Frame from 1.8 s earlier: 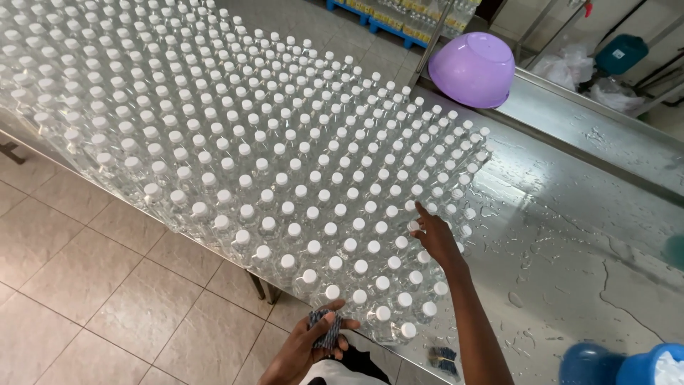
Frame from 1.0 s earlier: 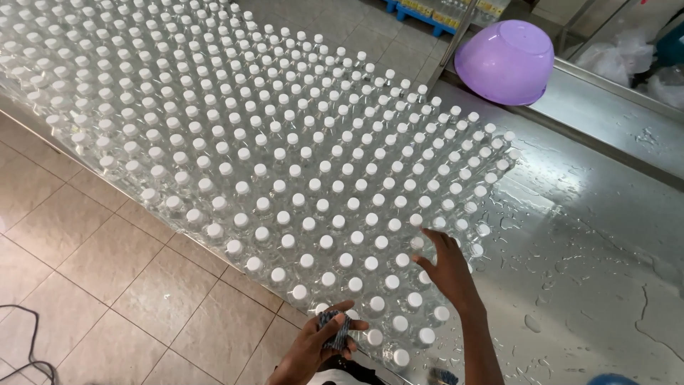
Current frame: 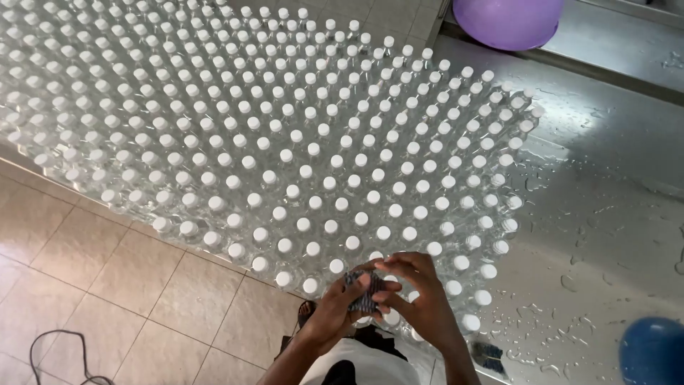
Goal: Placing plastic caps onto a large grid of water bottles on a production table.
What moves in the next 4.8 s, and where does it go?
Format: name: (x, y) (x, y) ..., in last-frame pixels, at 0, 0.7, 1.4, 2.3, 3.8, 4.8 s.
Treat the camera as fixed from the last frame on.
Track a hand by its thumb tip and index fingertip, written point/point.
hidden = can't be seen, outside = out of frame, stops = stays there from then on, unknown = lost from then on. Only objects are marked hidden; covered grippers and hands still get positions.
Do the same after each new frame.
stack of printed plastic cap seals: (363, 291) (336, 291) (337, 282) (339, 288) (331, 298) (336, 285)
left hand: (365, 275)/(386, 266) (343, 277)/(364, 272) (339, 267)/(356, 258) (344, 273)/(360, 263) (336, 282)/(351, 268) (336, 269)/(354, 259)
right hand: (377, 293)/(378, 265) (395, 263)/(397, 248) (445, 199)/(442, 192) (435, 210)/(434, 190) (450, 164)/(447, 155) (464, 165)/(460, 160)

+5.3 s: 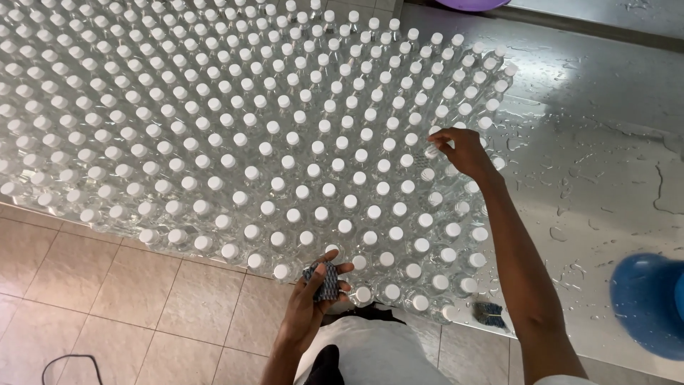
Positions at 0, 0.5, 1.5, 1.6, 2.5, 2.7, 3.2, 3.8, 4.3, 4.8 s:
stack of printed plastic cap seals: (324, 281) (326, 281) (319, 283) (318, 284) (320, 283) (319, 281) (324, 277) (330, 279) (320, 286) (308, 288)
clear plastic cap seal: (433, 149) (435, 155) (421, 151) (421, 152) (424, 147) (431, 128) (444, 137) (419, 173) (431, 149) (412, 132)
left hand: (319, 267)/(336, 254) (323, 267)/(339, 254) (317, 270)/(334, 255) (315, 270)/(332, 256) (317, 270)/(334, 255) (316, 268)/(332, 254) (322, 264)/(338, 251) (328, 264)/(344, 253) (317, 271)/(333, 258) (305, 274)/(321, 259)
right hand: (436, 144)/(429, 139) (432, 156)/(434, 155) (414, 153)/(412, 155) (417, 154)/(411, 157) (416, 150)/(417, 152) (438, 128)/(439, 127) (449, 130)/(452, 128) (422, 166)/(418, 163) (427, 137)/(430, 136) (409, 122)/(407, 121)

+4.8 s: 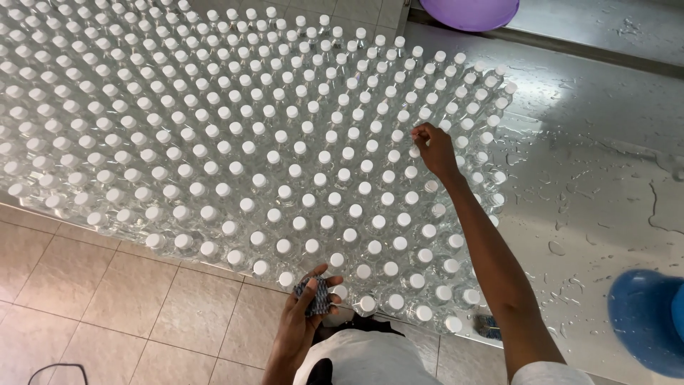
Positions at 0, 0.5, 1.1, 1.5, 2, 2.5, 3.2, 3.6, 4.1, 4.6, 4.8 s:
stack of printed plastic cap seals: (313, 295) (321, 292) (316, 292) (333, 288) (362, 297) (363, 293) (316, 300) (329, 299) (331, 296) (353, 287) (354, 293)
left hand: (311, 281)/(326, 266) (318, 277)/(333, 264) (314, 277)/(330, 263) (329, 273)/(349, 261) (368, 284)/(384, 287) (370, 277)/(382, 266) (314, 286)/(327, 268) (330, 284)/(342, 269) (331, 282)/(347, 265) (351, 273)/(367, 259) (357, 279)/(372, 264)
right hand: (413, 135)/(411, 133) (423, 158)/(409, 146) (413, 159)/(406, 148) (408, 168)/(401, 153) (372, 290)/(364, 274) (434, 220)/(434, 208) (438, 133)/(434, 128) (434, 152)/(439, 149) (438, 150)/(441, 128) (363, 292)/(346, 257) (360, 283)/(348, 256)

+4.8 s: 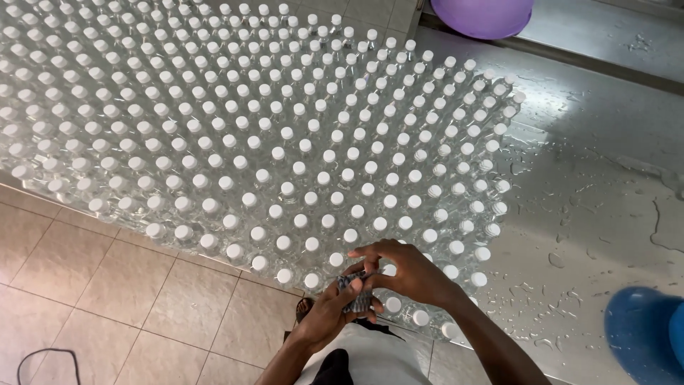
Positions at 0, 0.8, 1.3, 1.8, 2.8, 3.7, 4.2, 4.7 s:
stack of printed plastic cap seals: (355, 293) (310, 303) (299, 299) (302, 294) (309, 295) (347, 288) (305, 302) (310, 298)
left hand: (359, 279)/(374, 265) (308, 290)/(324, 271) (298, 287)/(312, 267) (301, 284)/(315, 265) (310, 281)/(327, 264) (352, 275)/(370, 260) (304, 289)/(320, 270) (308, 287)/(324, 268)
right hand: (361, 283)/(350, 256) (402, 121)/(396, 118) (403, 127)/(398, 121) (411, 130)/(401, 120) (411, 145)/(395, 127) (372, 260)/(371, 247) (393, 143)/(389, 138) (401, 164)/(407, 161)

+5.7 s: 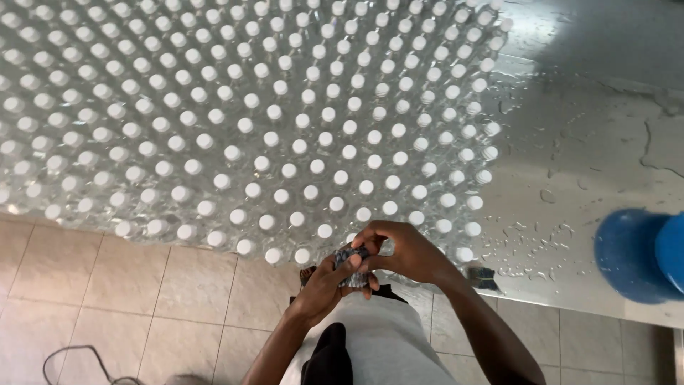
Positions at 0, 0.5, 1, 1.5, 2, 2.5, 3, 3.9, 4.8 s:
stack of printed plastic cap seals: (353, 267) (353, 268) (305, 280) (305, 274) (313, 269) (341, 264) (330, 269) (308, 274) (325, 259)
left hand: (359, 257)/(373, 264) (356, 255)/(371, 242) (299, 269)/(318, 248) (300, 262)/(319, 242) (311, 255)/(329, 237) (346, 250)/(360, 246) (330, 256)/(347, 239) (307, 262)/(324, 242) (324, 244)/(345, 229)
right hand: (358, 265)/(356, 248) (383, 226)/(381, 218) (400, 108)/(394, 104) (394, 131)/(402, 130) (398, 138)/(401, 122) (350, 263)/(339, 242) (365, 188)/(360, 175) (372, 139)/(377, 132) (363, 213)/(359, 192)

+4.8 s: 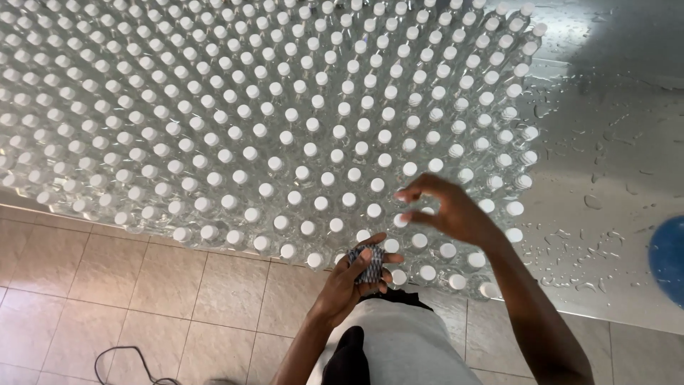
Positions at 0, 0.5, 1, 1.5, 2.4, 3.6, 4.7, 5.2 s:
stack of printed plastic cap seals: (367, 264) (391, 269) (374, 266) (359, 269) (373, 264) (364, 268) (370, 261) (392, 267)
left hand: (367, 250)/(385, 236) (401, 259)/(418, 247) (378, 253)/(393, 237) (359, 257)/(374, 240) (376, 251)/(391, 238) (364, 256)/(379, 241) (372, 248)/(389, 236) (399, 257)/(414, 256)
right hand: (403, 220)/(399, 200) (406, 257)/(401, 241) (438, 155)/(433, 142) (435, 165)/(430, 153) (434, 176)/(430, 153) (406, 156)/(398, 152) (416, 179)/(409, 156) (399, 267)/(394, 248)

